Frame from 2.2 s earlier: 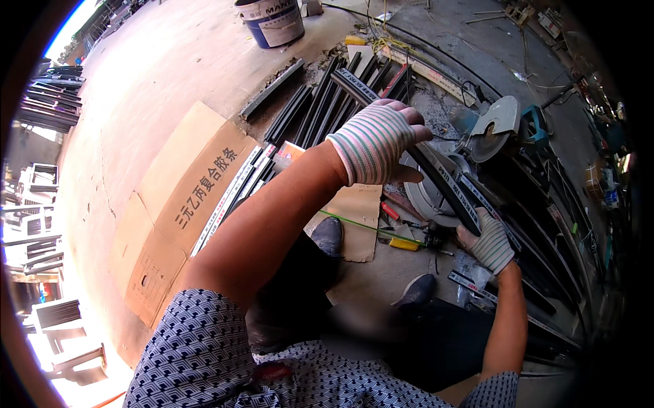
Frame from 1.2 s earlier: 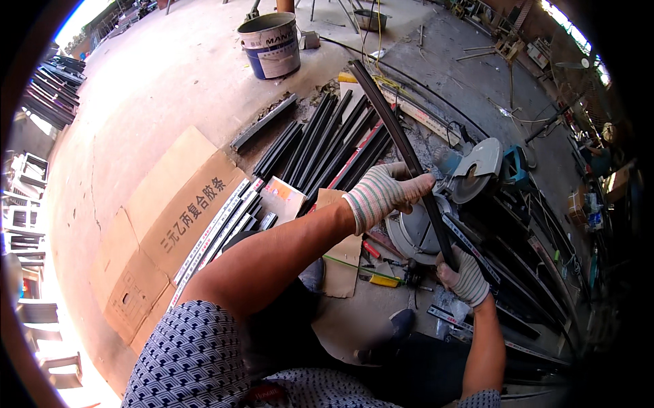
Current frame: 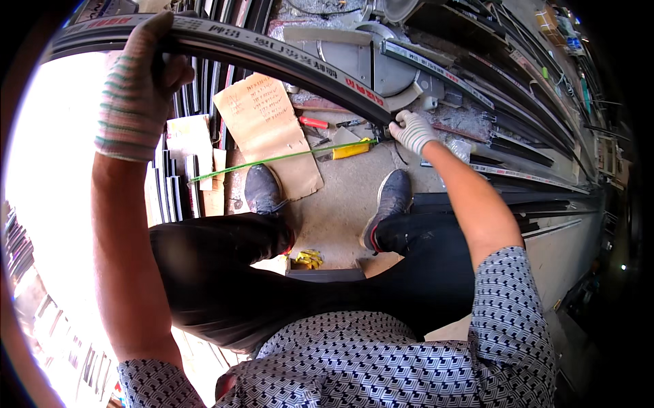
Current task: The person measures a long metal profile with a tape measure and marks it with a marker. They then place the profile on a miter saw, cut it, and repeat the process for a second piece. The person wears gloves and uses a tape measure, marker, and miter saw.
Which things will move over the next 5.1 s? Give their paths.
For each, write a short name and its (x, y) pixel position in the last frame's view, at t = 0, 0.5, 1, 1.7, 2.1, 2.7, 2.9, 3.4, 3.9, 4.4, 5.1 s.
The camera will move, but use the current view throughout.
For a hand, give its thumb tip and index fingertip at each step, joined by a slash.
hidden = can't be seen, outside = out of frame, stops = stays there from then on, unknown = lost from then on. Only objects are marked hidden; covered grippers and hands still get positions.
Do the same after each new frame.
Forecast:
long black metal profile with printed film: (230, 46) (230, 62) (220, 47) (181, 23) (158, 41) (153, 39) (149, 49) (145, 55) (148, 54) (145, 57) (141, 60)
black tape measure with green blade: (391, 131) (378, 136) (380, 156) (479, 130) (484, 116) (493, 119) (498, 112) (518, 120) (520, 121) stops
left hand: (156, 22)/(175, 32) (156, 37)/(176, 30) (159, 17)/(174, 30) (121, 15)/(157, 19) (104, 29)/(142, 18) (76, 43)/(123, 22) (57, 66)/(98, 35) unknown
right hand: (387, 125)/(396, 119) (373, 144)/(386, 126) (378, 167)/(382, 152) (453, 130)/(466, 109) (449, 115)/(463, 88) (459, 119)/(473, 90) (456, 114)/(473, 81) (462, 113)/(485, 78) stops

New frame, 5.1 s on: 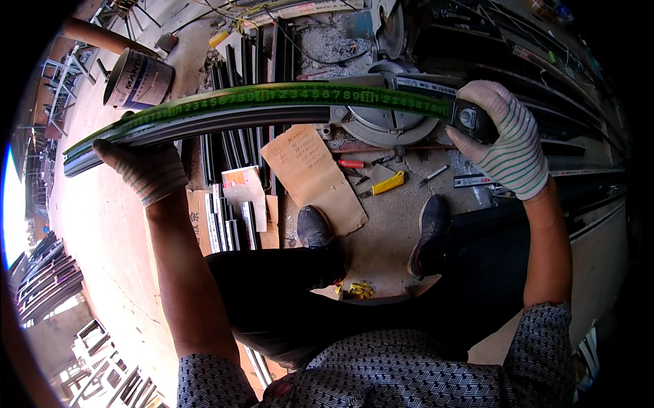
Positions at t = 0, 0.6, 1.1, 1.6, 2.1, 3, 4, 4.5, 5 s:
long black metal profile with printed film: (198, 123) (197, 125) (196, 125) (195, 124) (193, 127) (191, 125) (193, 116) (205, 130) (202, 144)
black tape measure with green blade: (471, 120) (471, 121) (468, 123) (466, 125) (462, 128) (459, 123) (418, 176) (412, 208) (412, 194)
left hand: (94, 149)/(126, 115) (93, 151)/(122, 117) (93, 152)/(119, 117) (90, 153)/(117, 118) (88, 151)/(117, 120) (88, 155)/(112, 122) (106, 129)/(130, 112) (107, 132)/(122, 119) (125, 129)/(135, 122)

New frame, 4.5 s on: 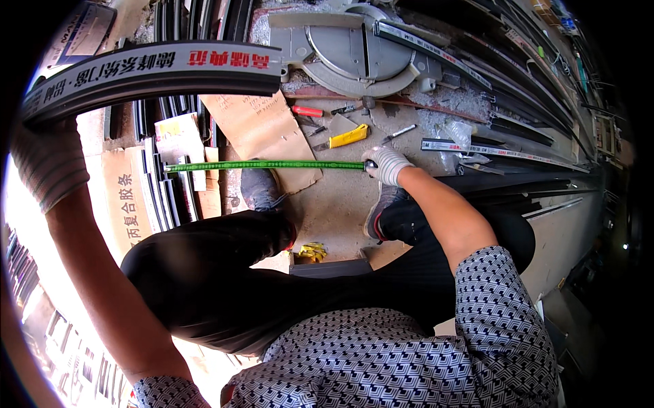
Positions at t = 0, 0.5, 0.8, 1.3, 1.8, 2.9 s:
long black metal profile with printed film: (128, 73) (125, 93) (122, 86) (152, 70) (268, 37) (329, 60)
black tape measure with green blade: (372, 166) (373, 150) stops
white marker pen: (401, 133) (401, 133) (396, 126) (417, 76) hidden hidden
right hand: (367, 167)/(366, 160) (392, 128)/(399, 140) (392, 131)/(395, 139) (408, 78)/(409, 82) outside/(407, 6) outside/(457, 4)

